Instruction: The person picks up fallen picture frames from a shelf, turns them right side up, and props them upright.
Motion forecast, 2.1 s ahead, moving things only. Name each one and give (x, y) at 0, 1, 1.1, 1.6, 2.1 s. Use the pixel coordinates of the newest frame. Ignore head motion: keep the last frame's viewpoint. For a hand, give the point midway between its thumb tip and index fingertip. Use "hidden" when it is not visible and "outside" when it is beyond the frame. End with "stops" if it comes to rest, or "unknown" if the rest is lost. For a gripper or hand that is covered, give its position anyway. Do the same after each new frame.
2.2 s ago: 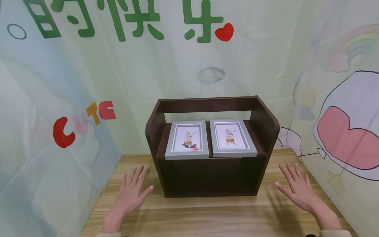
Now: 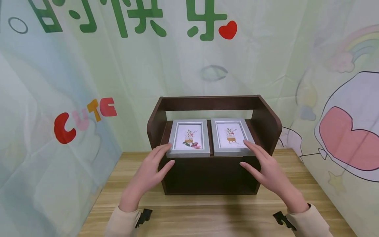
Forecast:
left hand: (167, 153) (174, 139) (174, 138) (172, 135) (170, 133)
right hand: (235, 153) (208, 135) (207, 134) (198, 133) (194, 132)

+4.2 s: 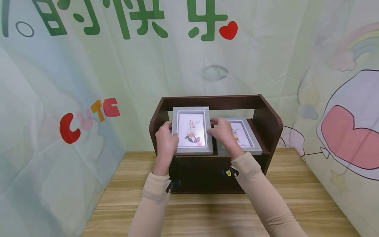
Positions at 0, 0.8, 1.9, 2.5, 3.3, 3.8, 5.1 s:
gray picture frame with potted plant and dark leaves print: (192, 130) (192, 122) (191, 119) (191, 120) (191, 119) stops
left hand: (167, 127) (166, 123) (166, 121) (167, 121) (167, 122) (168, 124) (174, 133)
right hand: (202, 124) (203, 119) (203, 116) (203, 116) (204, 117) (204, 116) (205, 114)

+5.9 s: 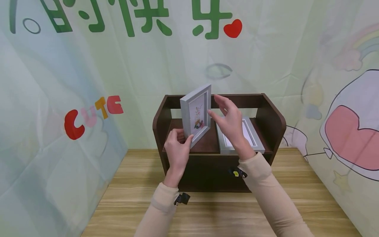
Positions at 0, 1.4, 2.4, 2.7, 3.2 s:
left hand: (182, 133) (189, 136) (195, 138) (195, 138) (188, 136)
right hand: (204, 104) (189, 101) stops

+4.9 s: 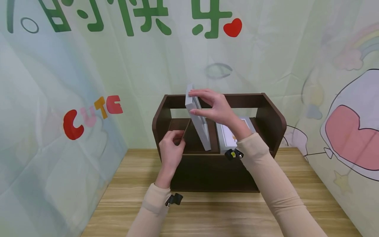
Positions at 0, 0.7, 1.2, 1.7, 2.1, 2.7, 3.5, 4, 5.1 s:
left hand: (177, 135) (172, 135) (169, 135) (169, 136) (170, 136) (178, 132) (190, 133) (188, 131) (171, 124)
right hand: (184, 104) (177, 106) (175, 107) (175, 106) (177, 106) (189, 100) (191, 106) (191, 107) (202, 111)

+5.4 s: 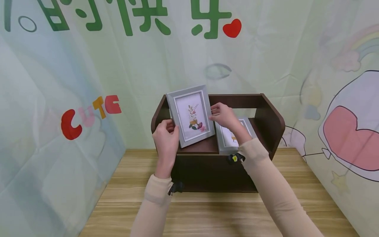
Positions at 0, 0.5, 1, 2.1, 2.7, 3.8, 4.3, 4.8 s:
left hand: (169, 123) (169, 120) (169, 118) (166, 119) (187, 118) (212, 137) stops
right hand: (203, 113) (204, 116) (203, 118) (196, 119) (215, 118) (243, 130) (244, 130) (246, 127)

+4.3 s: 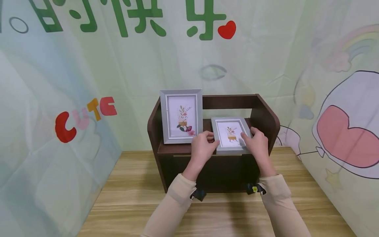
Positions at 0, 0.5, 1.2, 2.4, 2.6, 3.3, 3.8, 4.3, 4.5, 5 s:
gray picture frame with orange planter print: (232, 134) (232, 131) (232, 123) (232, 120) (232, 120) (232, 119) stops
left hand: (209, 137) (210, 135) (208, 130) stops
right hand: (240, 130) (242, 127) (244, 123) (244, 121) stops

